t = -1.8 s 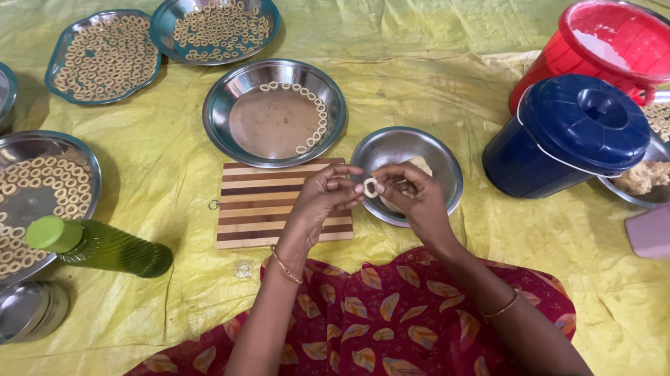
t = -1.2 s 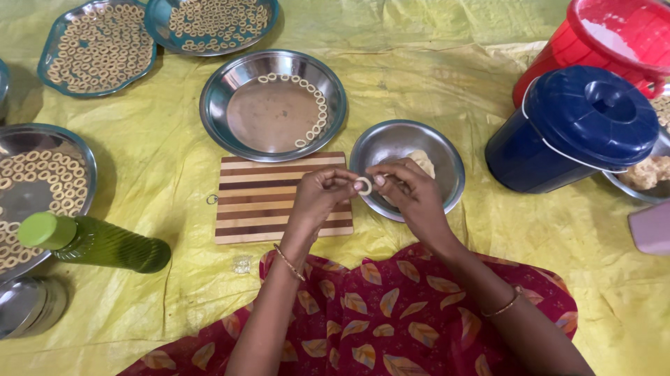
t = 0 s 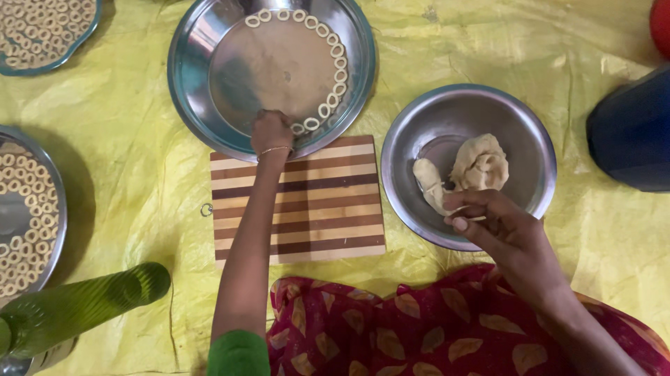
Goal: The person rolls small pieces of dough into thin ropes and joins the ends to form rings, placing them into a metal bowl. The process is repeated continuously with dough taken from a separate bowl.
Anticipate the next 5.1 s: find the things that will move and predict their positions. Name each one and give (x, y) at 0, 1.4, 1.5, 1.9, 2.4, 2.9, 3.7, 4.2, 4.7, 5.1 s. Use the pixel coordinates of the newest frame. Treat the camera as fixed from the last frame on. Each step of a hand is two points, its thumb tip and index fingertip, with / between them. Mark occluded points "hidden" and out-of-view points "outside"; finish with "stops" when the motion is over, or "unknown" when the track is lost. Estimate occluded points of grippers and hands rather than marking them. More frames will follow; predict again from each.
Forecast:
small dough ring: (296, 128) (296, 136) (294, 136) (296, 137) (296, 134) (297, 146) stops
left hand: (287, 123)/(289, 122) (295, 118)/(296, 115) (286, 119)/(287, 116) (288, 125)/(294, 124) (290, 133)/(292, 123) (287, 135)/(287, 125) (385, 90)/(383, 79) outside outside outside
right hand: (461, 223)/(452, 198) (453, 235)/(444, 209) (453, 236)/(444, 209) (451, 235)/(442, 209) (450, 233)/(441, 207) (495, 196)/(492, 175) (449, 188)/(440, 181) (450, 190)/(444, 188) (454, 198)/(450, 190) (486, 192)/(483, 186)

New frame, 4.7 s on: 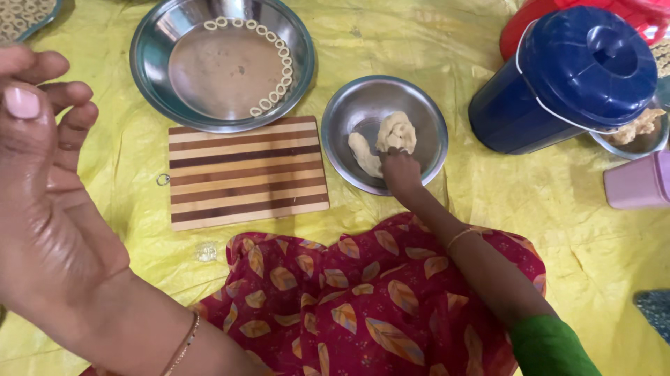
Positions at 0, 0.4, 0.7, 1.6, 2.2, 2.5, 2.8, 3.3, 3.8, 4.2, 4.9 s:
small dough piece (thin rope): hidden hidden hidden hidden hidden hidden hidden (352, 168) (313, 186) hidden hidden
left hand: (46, 129)/(40, 101) (10, 127)/(18, 104) (24, 125)/(25, 102) (257, 100)/(255, 80) (204, 92)/(193, 74) (198, 97)/(182, 73) (205, 102)/(193, 78) (333, 134)/(340, 119) (304, 138)/(317, 105) (255, 185)/(310, 134) (273, 173)/(312, 129)
right hand: (386, 163)/(383, 158) (409, 158)/(407, 154) (400, 170)/(400, 165) (411, 156)/(408, 150) (416, 149)/(417, 149) (413, 158)/(418, 159) (415, 166)/(419, 163) (361, 175)/(353, 166) (345, 178)/(338, 166) (283, 143)/(292, 72) (288, 158)/(304, 111)

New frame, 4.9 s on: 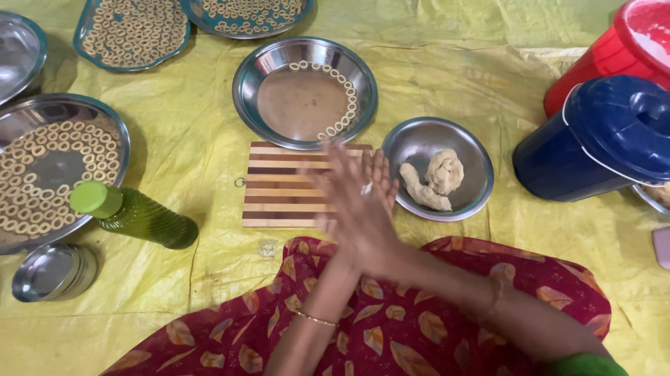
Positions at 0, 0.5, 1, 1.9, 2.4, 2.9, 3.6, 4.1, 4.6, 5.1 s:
small dough piece (thin rope): hidden (372, 195) (377, 194) (384, 193) (393, 201) (376, 198) (393, 197) (369, 193) (343, 170) (344, 176)
left hand: (339, 168)/(369, 144) (341, 165)/(395, 147) (348, 169)/(383, 145) (357, 172)/(396, 158) (354, 170)/(402, 158) (355, 171)/(397, 158) (352, 171)/(406, 161) (347, 170)/(392, 150) (302, 147)/(343, 113) (313, 145)/(341, 123)
right hand: (345, 168)/(366, 129) (368, 138)/(381, 114) (362, 170)/(376, 145) (372, 149)/(385, 120) (376, 144)/(389, 114) (390, 148)/(387, 120) (382, 142)/(389, 114) (369, 152)/(381, 125) (369, 179)/(374, 164) (387, 167)/(392, 159)

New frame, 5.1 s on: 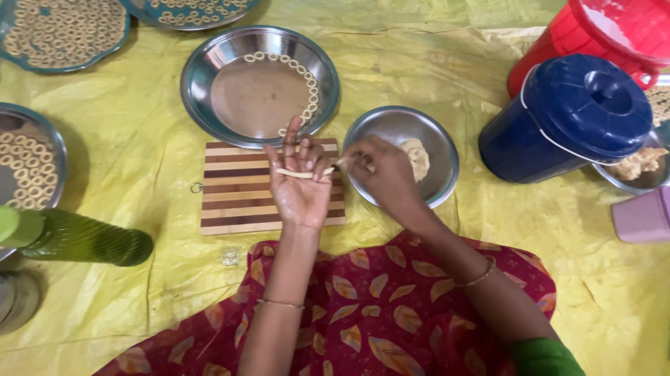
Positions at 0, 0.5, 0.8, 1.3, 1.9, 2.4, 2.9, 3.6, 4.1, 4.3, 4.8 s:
small dough piece (thin rope): (304, 174) (305, 168) (307, 168) (351, 184) (353, 202) hidden hidden hidden (350, 201) (314, 218) (328, 194)
left hand: (266, 143)/(296, 117) (256, 135)/(292, 99) (254, 134)/(294, 93) (302, 140)/(360, 112) (309, 173)/(354, 141) (311, 180)/(339, 144) (315, 181)/(353, 149) (337, 174)/(358, 153) (306, 176)/(357, 149) (297, 180)/(334, 146) (299, 176)/(332, 149)
right hand: (349, 161)/(354, 153) (398, 183)/(400, 179) (400, 174)/(401, 175) (393, 120)/(410, 80) (334, 144)/(336, 95) (313, 178)/(319, 135) (332, 171)/(354, 140) (334, 168)/(354, 144) (338, 151)/(341, 120) (311, 178)/(315, 141) (308, 168)/(319, 129)

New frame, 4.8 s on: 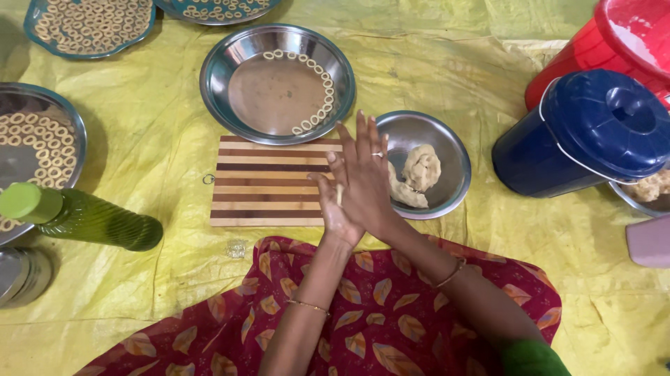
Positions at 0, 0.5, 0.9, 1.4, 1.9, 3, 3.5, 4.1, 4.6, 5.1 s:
small dough piece (thin rope): (339, 195) (368, 202) (372, 189) (377, 171) (347, 213) (318, 174) (365, 183) (385, 193) (336, 171) (332, 185)
left hand: (312, 175)/(345, 151) (324, 169)/(376, 149) (337, 172)/(375, 154) (325, 161)/(374, 141) (323, 169)/(368, 139) (261, 147)/(310, 105) (319, 141)/(362, 122) (337, 165)/(383, 146) (280, 152)/(317, 112) (275, 161)/(313, 115)
right hand: (323, 167)/(335, 131) (372, 129)/(373, 113) (321, 192)/(318, 158) (376, 139)/(362, 110) (346, 173)/(329, 138) (352, 183)/(346, 175) (368, 184)/(355, 175) (372, 170)/(367, 162) (349, 182)/(349, 155) (352, 195)/(348, 181)

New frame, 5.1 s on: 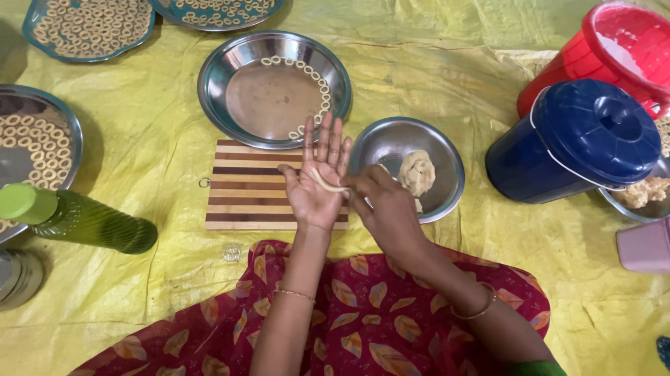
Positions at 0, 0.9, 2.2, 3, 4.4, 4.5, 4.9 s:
small dough piece (thin rope): (330, 186) (347, 197) hidden (396, 208) (368, 174) (371, 172) (364, 169)
left hand: (274, 161)/(312, 117) (310, 175)/(345, 147) (370, 178)/(388, 155) (348, 175)/(397, 161) (356, 177)/(363, 179) (358, 176)/(364, 178) (333, 164)/(357, 171)
right hand: (349, 196)/(345, 182) (361, 197)/(359, 191) (340, 198)/(324, 145) (395, 130)/(378, 106) (393, 151)/(390, 148) (392, 151)/(388, 148) (373, 164)/(370, 155)

